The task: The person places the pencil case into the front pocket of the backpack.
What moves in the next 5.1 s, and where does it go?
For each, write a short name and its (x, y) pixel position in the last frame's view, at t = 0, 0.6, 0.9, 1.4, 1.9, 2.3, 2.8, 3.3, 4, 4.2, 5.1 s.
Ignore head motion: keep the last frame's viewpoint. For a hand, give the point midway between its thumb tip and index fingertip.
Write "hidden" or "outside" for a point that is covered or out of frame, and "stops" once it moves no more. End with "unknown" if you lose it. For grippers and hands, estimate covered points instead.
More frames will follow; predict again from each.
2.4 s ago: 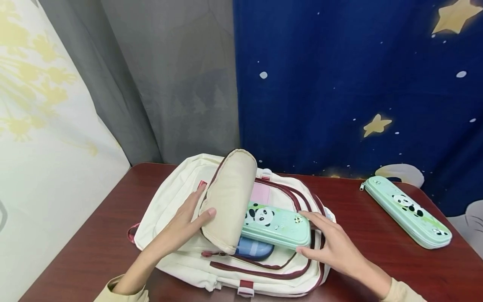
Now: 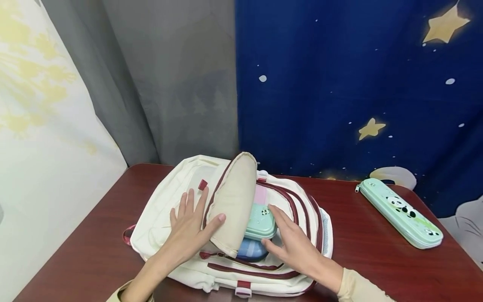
left hand: (211, 202) (205, 200) (201, 200) (201, 202) (201, 201) (200, 203) (201, 203) (198, 197) (205, 201) stops
right hand: (261, 222) (268, 223) (268, 222) (269, 222) (269, 221) (265, 225) (258, 230) (261, 222) (262, 220) (260, 220) (275, 213)

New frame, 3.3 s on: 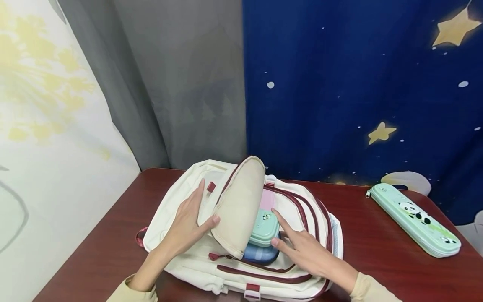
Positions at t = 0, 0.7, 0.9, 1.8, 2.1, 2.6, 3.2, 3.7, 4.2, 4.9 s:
mint green panda pencil case: (414, 219) (414, 219) (414, 219) (414, 219) (414, 219) (414, 219) (408, 202) (404, 191) (329, 199) (298, 205)
right hand: (269, 225) (270, 224) (268, 223) (283, 217) (328, 203) (409, 213) unknown

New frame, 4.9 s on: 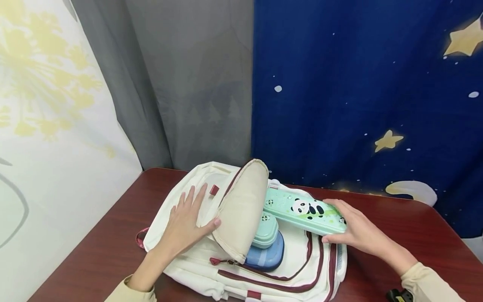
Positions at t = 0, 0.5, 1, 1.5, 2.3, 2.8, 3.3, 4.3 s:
mint green panda pencil case: (303, 211) (297, 209) (287, 207) (288, 209) (291, 209) (289, 210) stops
right hand: (318, 221) (310, 217) (295, 212) (311, 210) (319, 215) (314, 214) (310, 213) (304, 211)

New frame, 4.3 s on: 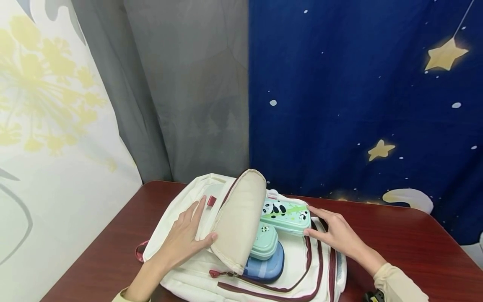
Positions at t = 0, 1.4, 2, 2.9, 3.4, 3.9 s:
mint green panda pencil case: (284, 216) (281, 214) (279, 213) (276, 211) (271, 210) (270, 208)
right hand: (302, 219) (296, 217) (293, 217) (284, 214) (274, 211) (270, 211)

